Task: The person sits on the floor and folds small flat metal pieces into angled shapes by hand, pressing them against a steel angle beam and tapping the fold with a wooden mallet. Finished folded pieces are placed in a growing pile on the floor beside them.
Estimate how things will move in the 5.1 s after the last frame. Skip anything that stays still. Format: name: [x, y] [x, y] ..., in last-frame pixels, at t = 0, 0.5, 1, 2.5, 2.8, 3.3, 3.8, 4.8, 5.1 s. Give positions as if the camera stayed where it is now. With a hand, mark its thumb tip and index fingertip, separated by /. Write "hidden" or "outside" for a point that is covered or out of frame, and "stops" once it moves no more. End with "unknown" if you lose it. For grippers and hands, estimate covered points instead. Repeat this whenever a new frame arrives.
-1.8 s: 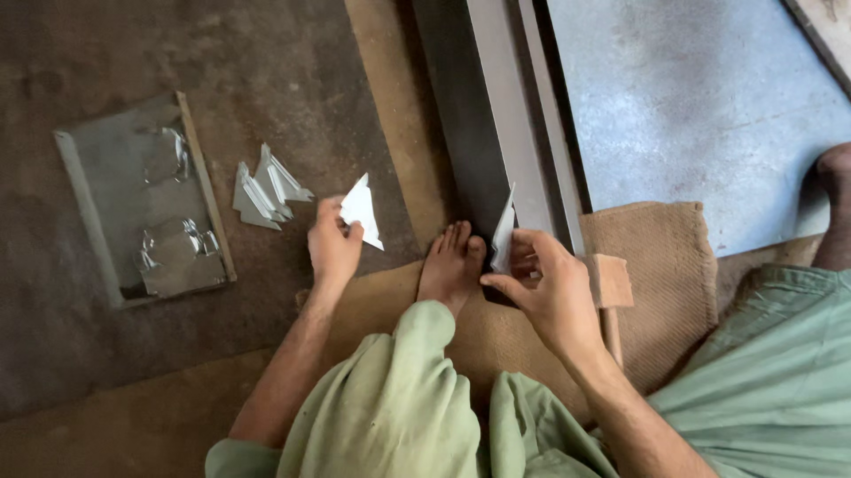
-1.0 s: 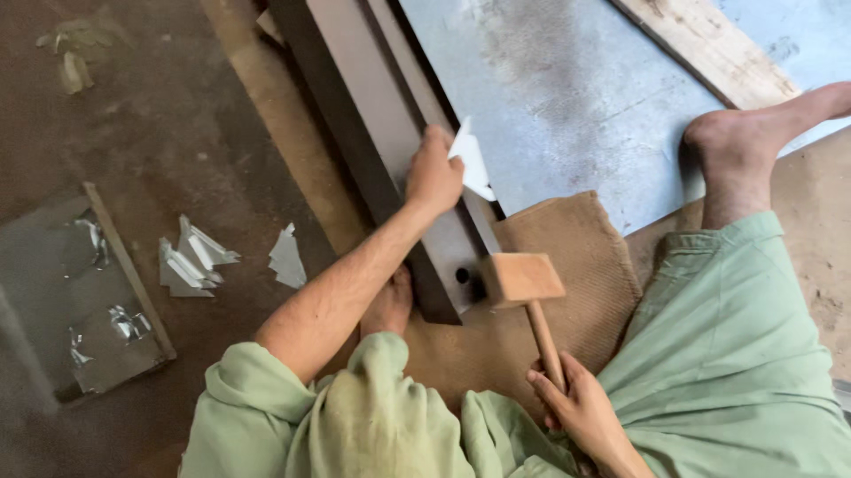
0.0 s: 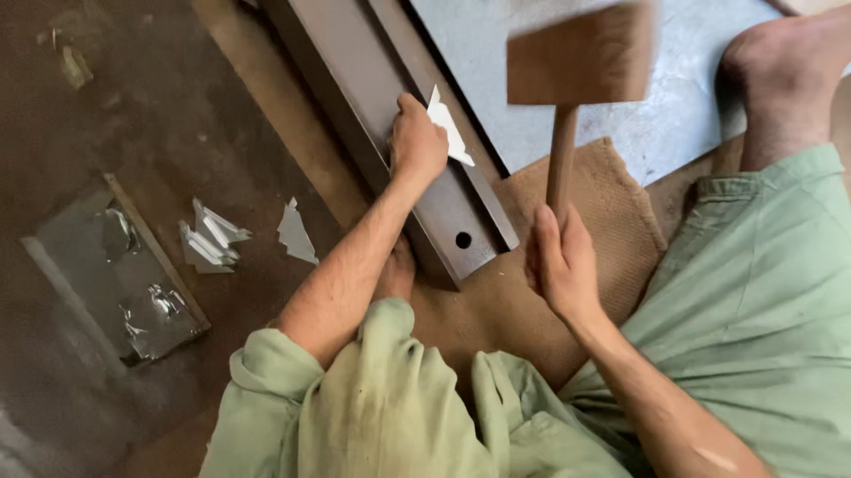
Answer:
wooden mallet: [577, 73] [498, 65] [494, 205] [588, 206] [610, 188] [702, 346] [545, 203] [733, 261] [706, 142]
thin stack of triangular metal pieces: [447, 129] [442, 133] [301, 132] [397, 207] [398, 209] [390, 213] [397, 211] [396, 196] [396, 195]
left hand: [432, 125]/[419, 110] [429, 128]/[408, 114] [308, 156]/[296, 138] [385, 212]/[381, 206] [389, 216]/[384, 209] [384, 219]/[376, 222] [389, 218]/[379, 217] [393, 206]/[386, 209] [397, 208]/[388, 212]
right hand: [540, 209]/[537, 233] [502, 178]/[498, 202] [512, 313]/[515, 304] [515, 313]/[511, 327] [519, 310]/[514, 320] [634, 358]/[589, 349] [510, 325]/[515, 314] [667, 308]/[599, 315] [608, 266]/[567, 291]

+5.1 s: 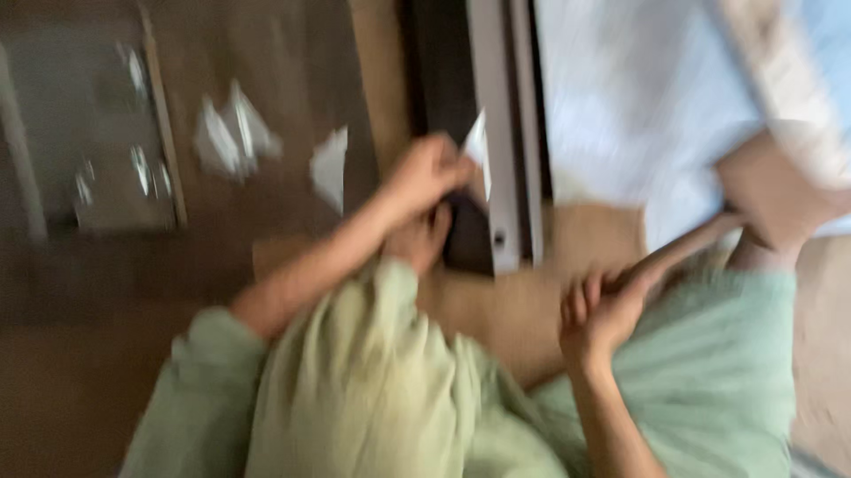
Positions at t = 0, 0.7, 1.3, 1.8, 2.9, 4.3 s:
wooden mallet: [765, 199] [587, 153] [539, 216] [538, 215] [572, 213] [605, 171]
thin stack of triangular metal pieces: [476, 155] [482, 156] [416, 118] hidden hidden hidden
triangular metal piece: [330, 167] [330, 167] [330, 167] [330, 167] [523, 140] [519, 112]
left hand: [474, 167]/[458, 168] [480, 161]/[458, 155] [397, 138]/[390, 125] [289, 161]/[266, 139] [515, 190]/[517, 119] [508, 103]/[507, 87]
right hand: [640, 277]/[597, 288] [563, 251]/[549, 277] [537, 308]/[536, 333] [524, 311]/[530, 336] [488, 217]/[522, 157] [579, 284]/[579, 291]

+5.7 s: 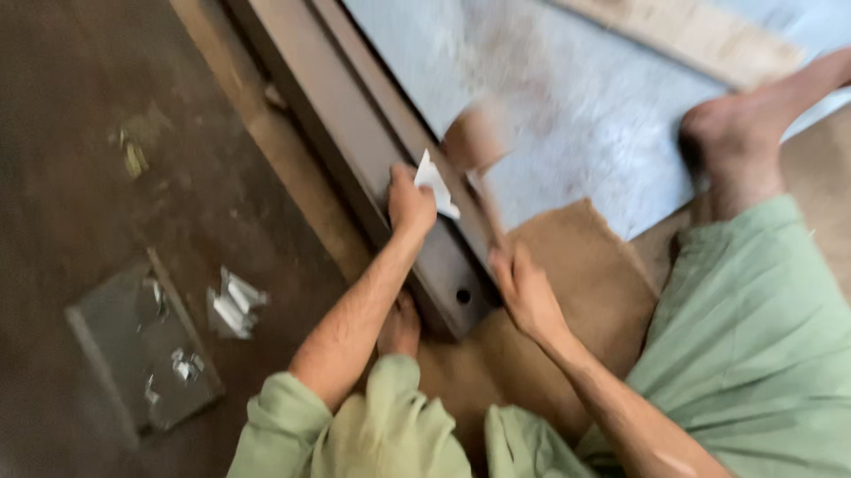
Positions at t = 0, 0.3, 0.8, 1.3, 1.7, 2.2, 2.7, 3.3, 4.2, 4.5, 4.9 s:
wooden mallet: [475, 150] [517, 234] [482, 273] [479, 247] [448, 242] [539, 172] [483, 204] [490, 216] [582, 198] [531, 196] [522, 217]
triangular metal piece: [435, 186] [379, 177] [379, 228] [418, 249] [417, 245] [424, 244] [424, 249] [417, 250] [418, 247] [421, 246] [414, 249]
left hand: [423, 180]/[413, 170] [364, 198]/[357, 188] [368, 233]/[358, 227] [404, 253]/[399, 247] [407, 252]/[400, 248] [414, 253]/[404, 249] [414, 253]/[407, 250] [413, 255]/[403, 259] [414, 251]/[405, 253] [417, 249]/[407, 253] [410, 249]/[397, 246]
right hand: [500, 249]/[509, 260] [534, 347]/[546, 358] [520, 366]/[543, 364] [539, 360]/[526, 348] [513, 336]/[533, 337] [550, 311]/[552, 327] [567, 309]/[563, 330] [564, 290]/[546, 312] [569, 280]/[566, 321] [565, 287]/[554, 326] [554, 308]/[561, 347]

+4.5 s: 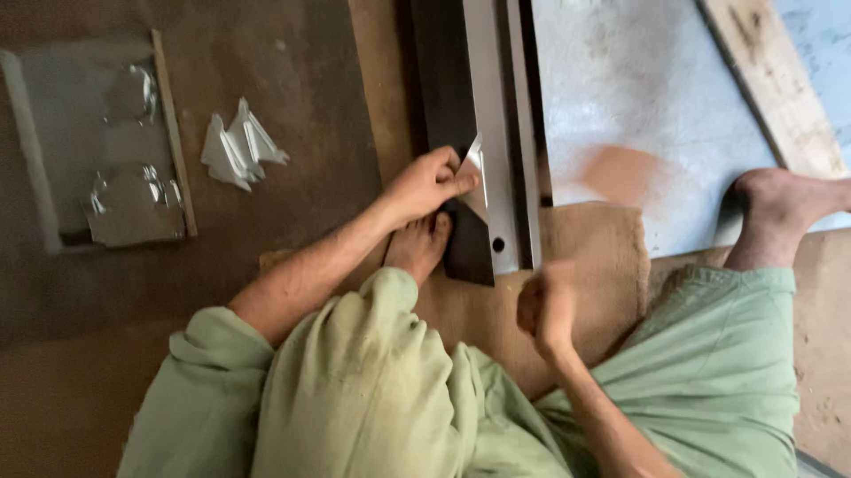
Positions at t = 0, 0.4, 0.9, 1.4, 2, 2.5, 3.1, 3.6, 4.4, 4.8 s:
wooden mallet: [614, 179] [579, 195] [638, 190] [554, 213] [710, 239] [514, 181] [534, 192] [530, 243] [537, 205] [564, 175]
triangular metal piece: [473, 178] [473, 178] [324, 182] [395, 174] [469, 165] [467, 160] [434, 135] [307, 91] stops
triangular metal piece: hidden hidden hidden [324, 176] [324, 176] [324, 176] [324, 176] [324, 184] [468, 153] [471, 155]
left hand: [473, 179]/[456, 178] [473, 176]/[459, 167] [320, 203]/[304, 175] [381, 185]/[380, 175] [459, 169]/[461, 162] [461, 170]/[462, 163] [421, 138]/[420, 129] [327, 212]/[302, 192] [456, 159]/[457, 149] [458, 163]/[460, 152]
right hand: [594, 269]/[567, 297] [560, 283]/[551, 317] [706, 234]/[672, 229] [529, 306]/[527, 316] [607, 342]/[569, 332] [544, 292]/[534, 315] [545, 294]/[534, 316] [537, 326]/[526, 352] [550, 307]/[537, 330] [542, 281]/[532, 308]

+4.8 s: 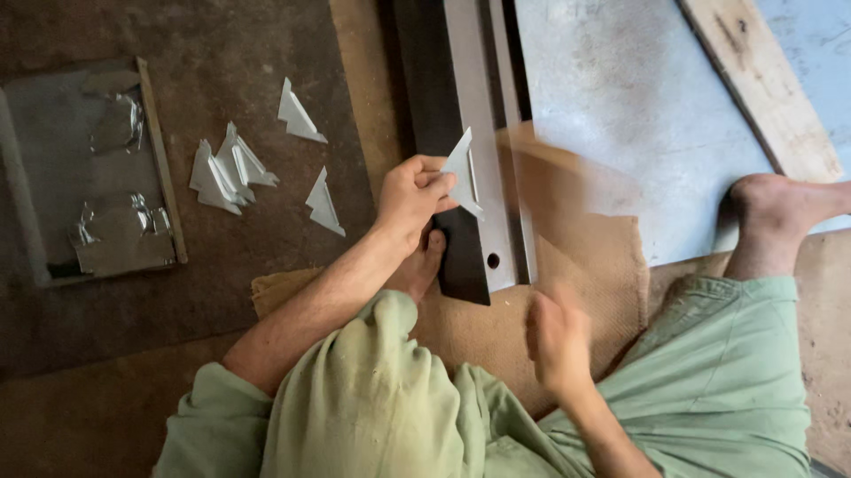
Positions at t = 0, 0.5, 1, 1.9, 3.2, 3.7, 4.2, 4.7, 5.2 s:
wooden mallet: [558, 186] [575, 185] [527, 253] [527, 252] [511, 193] [570, 281] stops
triangular metal piece: [461, 173] [462, 172] [297, 145] [297, 145] [297, 145] [289, 148] [279, 104] [320, 111] [320, 111]
triangular metal piece: [323, 203] [323, 203] [323, 203] [417, 192] [460, 180] [287, 141] [274, 99] [314, 95] [314, 95]
left hand: [451, 178]/[452, 167] [451, 178]/[449, 167] [299, 161]/[271, 153] [417, 195]/[403, 177] [451, 196]/[450, 183] [311, 151]/[269, 148] [305, 115]/[260, 93] [272, 145]/[212, 130] [260, 157]/[219, 145]
right hand: [541, 296]/[533, 324] [554, 282]/[538, 304] [537, 336]/[528, 360] [535, 339]/[527, 361] [541, 306]/[533, 329] [597, 369]/[619, 368] [549, 345]/[572, 335] [487, 295]/[521, 281] [484, 297]/[526, 277]

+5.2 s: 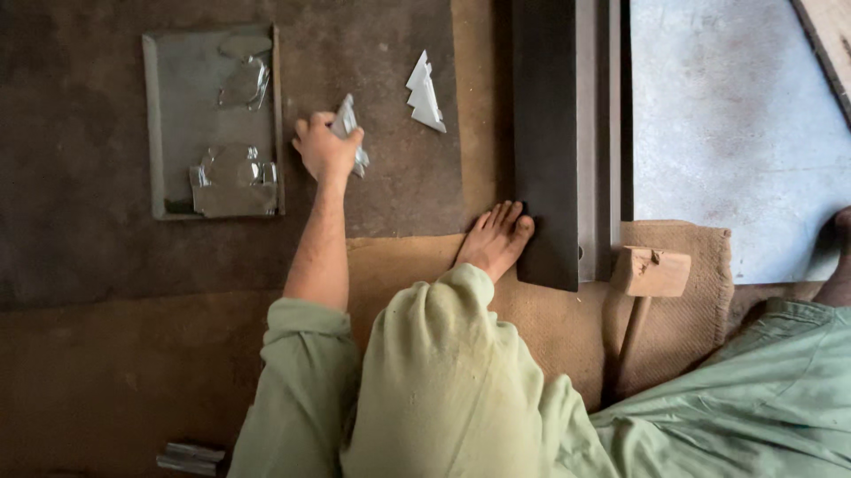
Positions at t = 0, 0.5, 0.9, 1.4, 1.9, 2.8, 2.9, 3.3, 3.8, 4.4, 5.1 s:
wooden mallet: [650, 281] [650, 281] [650, 281] [650, 281] [650, 281] [650, 281] [650, 281] [650, 281] [650, 281] [658, 236] [615, 203]
pile of folded metal triangles: [348, 134] [419, 180] stops
triangular metal piece: hidden hidden [386, 189] [381, 171] [440, 158] [460, 161] [458, 162] [467, 170] [512, 178] [562, 179] [556, 173]
left hand: [364, 128]/[331, 112] [404, 199]/[376, 172] [382, 192]/[369, 180] [371, 175]/[362, 168] [428, 161]/[419, 151] [449, 168]/[444, 154] [448, 165]/[443, 153] [455, 173]/[452, 164] [504, 178]/[501, 172] [548, 184]/[548, 174] [545, 180]/[545, 171]
right hand: [577, 278]/[619, 267] [605, 284]/[656, 274] [666, 265]/[726, 265] unknown

